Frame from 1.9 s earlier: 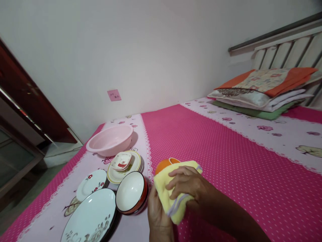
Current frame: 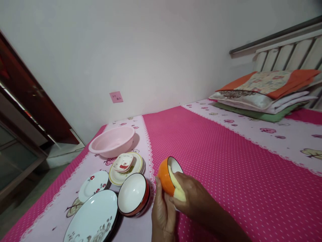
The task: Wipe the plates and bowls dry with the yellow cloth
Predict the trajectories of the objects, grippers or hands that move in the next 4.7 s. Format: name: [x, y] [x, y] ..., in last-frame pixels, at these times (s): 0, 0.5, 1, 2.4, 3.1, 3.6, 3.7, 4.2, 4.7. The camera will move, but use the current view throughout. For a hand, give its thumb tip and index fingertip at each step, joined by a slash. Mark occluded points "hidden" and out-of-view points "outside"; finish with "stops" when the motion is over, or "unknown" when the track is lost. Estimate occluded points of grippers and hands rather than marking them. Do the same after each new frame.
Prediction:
orange bowl with white inside: [170, 175] [169, 177] [176, 174] [170, 176] [171, 177] [185, 184] [186, 181] [158, 146] [161, 152]
yellow cloth: [177, 187] [184, 194] [192, 194] [200, 157] [196, 192] stops
left hand: [160, 177]/[165, 168] [161, 178]/[162, 168] [171, 182]/[166, 166] [151, 177]/[165, 170] [154, 179]/[173, 173] [162, 176]/[192, 174] [162, 176]/[193, 173] [172, 174]/[191, 185] [171, 175]/[185, 180]
right hand: [174, 196]/[171, 188] [174, 197]/[171, 187] [179, 190]/[177, 179] [208, 165]/[203, 156] [190, 170]/[188, 163] [190, 172]/[193, 179] [190, 168]/[194, 177] [164, 142]/[166, 147] [164, 150]/[165, 153]

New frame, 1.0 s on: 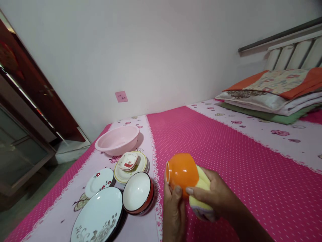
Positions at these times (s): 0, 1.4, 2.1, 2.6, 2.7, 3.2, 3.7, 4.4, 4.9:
orange bowl with white inside: [182, 174] [175, 176] [176, 177] [191, 184] [192, 182] [162, 146] [165, 152] stops
yellow cloth: [202, 195] [211, 157] [206, 193] [206, 193] [206, 193] [206, 193] [206, 193] [206, 193] [188, 188]
left hand: [176, 182]/[171, 166] [156, 176]/[170, 170] [159, 178]/[178, 173] [167, 176]/[198, 175] [167, 175]/[198, 174] [177, 174]/[196, 186] [175, 175]/[190, 180] [170, 175]/[177, 190] [174, 174]/[180, 187]
right hand: [186, 191]/[182, 179] [215, 167]/[210, 157] [196, 171]/[193, 164] [197, 173]/[199, 180] [196, 168]/[200, 178] [168, 141]/[171, 147] [169, 150]/[169, 153] [183, 159]/[182, 155] [201, 181]/[200, 183]

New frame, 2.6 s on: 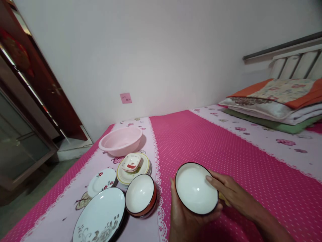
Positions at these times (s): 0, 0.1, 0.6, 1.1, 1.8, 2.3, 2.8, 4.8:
orange bowl with white inside: [196, 189] [197, 186] [166, 148] [168, 155] stops
yellow cloth: [223, 198] [223, 198] [223, 198] [223, 198] [223, 198] [196, 192] [223, 188] [224, 197]
left hand: [171, 179]/[203, 180] [171, 178]/[203, 179] [181, 178]/[201, 191] [179, 179]/[195, 185] [175, 178]/[181, 194] [179, 178]/[184, 191] [202, 194]/[195, 194] [187, 195]/[181, 190]
right hand: [202, 177]/[204, 185] [202, 173]/[206, 183] [173, 144]/[175, 150] [172, 153]/[171, 155] [187, 163]/[186, 159] [204, 186]/[203, 188] [210, 180]/[205, 177] [218, 186]/[216, 181]

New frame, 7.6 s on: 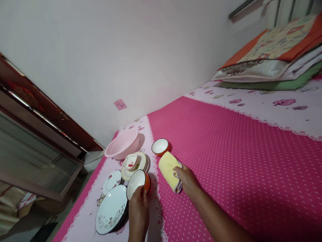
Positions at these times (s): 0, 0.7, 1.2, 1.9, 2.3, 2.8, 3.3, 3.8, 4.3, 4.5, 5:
orange bowl with white inside: [138, 184] [142, 177] [172, 167] [166, 172] [171, 175] [168, 175] [164, 175] [163, 173] [162, 172] [162, 176] [163, 177]
yellow cloth: [171, 171] [169, 169] [190, 170] [170, 174] [179, 168] [171, 183] [179, 184] [177, 183] [174, 183] [171, 187] [175, 190]
left hand: [146, 190]/[146, 188] [134, 185]/[134, 181] [160, 171]/[159, 169] [159, 171]/[161, 164] [161, 172]/[164, 164] [158, 172]/[164, 168] [159, 174]/[160, 165] [157, 174]/[160, 166] [157, 174]/[160, 168] stops
right hand: [173, 170]/[170, 163] [171, 165]/[169, 162] [183, 157]/[176, 155] [170, 184]/[163, 174] [181, 167]/[178, 161] [177, 192]/[170, 193] [164, 182]/[165, 174] [164, 186]/[164, 176] [165, 186]/[163, 178] [166, 194]/[161, 185] [165, 194]/[162, 181]

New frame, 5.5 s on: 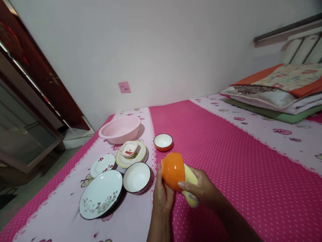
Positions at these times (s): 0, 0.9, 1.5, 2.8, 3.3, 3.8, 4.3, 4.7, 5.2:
orange bowl with white inside: [174, 171] [177, 178] [171, 175] [184, 178] [171, 179] [180, 184] [177, 181] [187, 189] [183, 190]
yellow cloth: [191, 185] [187, 183] [180, 165] [207, 185] [179, 168] [186, 169] [196, 187] [200, 192] [192, 185]
left hand: [159, 165]/[166, 161] [172, 169]/[177, 168] [166, 167]/[171, 160] [169, 169]/[172, 168] [166, 166]/[168, 174] [175, 167]/[176, 177] [160, 171]/[163, 175] [178, 166]/[176, 184] [175, 168]/[173, 188]
right hand: [178, 183]/[171, 171] [183, 188]/[174, 185] [191, 175]/[181, 165] [199, 177]/[188, 168] [181, 179]/[177, 165] [180, 173]/[173, 161] [200, 169]/[188, 163] [185, 169]/[192, 180] [182, 171]/[181, 180]

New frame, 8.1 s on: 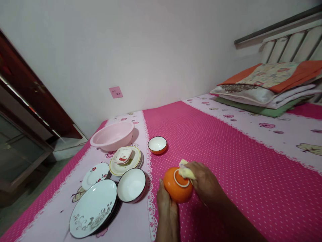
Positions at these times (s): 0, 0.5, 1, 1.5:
orange bowl with white inside: [178, 184] [178, 186] [176, 177] [167, 176]
yellow cloth: [187, 171] [199, 201] [198, 193] [188, 186]
left hand: [162, 178]/[166, 175] [171, 172]/[176, 167] [166, 170]/[170, 165] [155, 173]/[164, 165]
right hand: [185, 172]/[181, 172] [185, 176]/[178, 175] [185, 168]/[181, 173] [188, 166]/[187, 164]

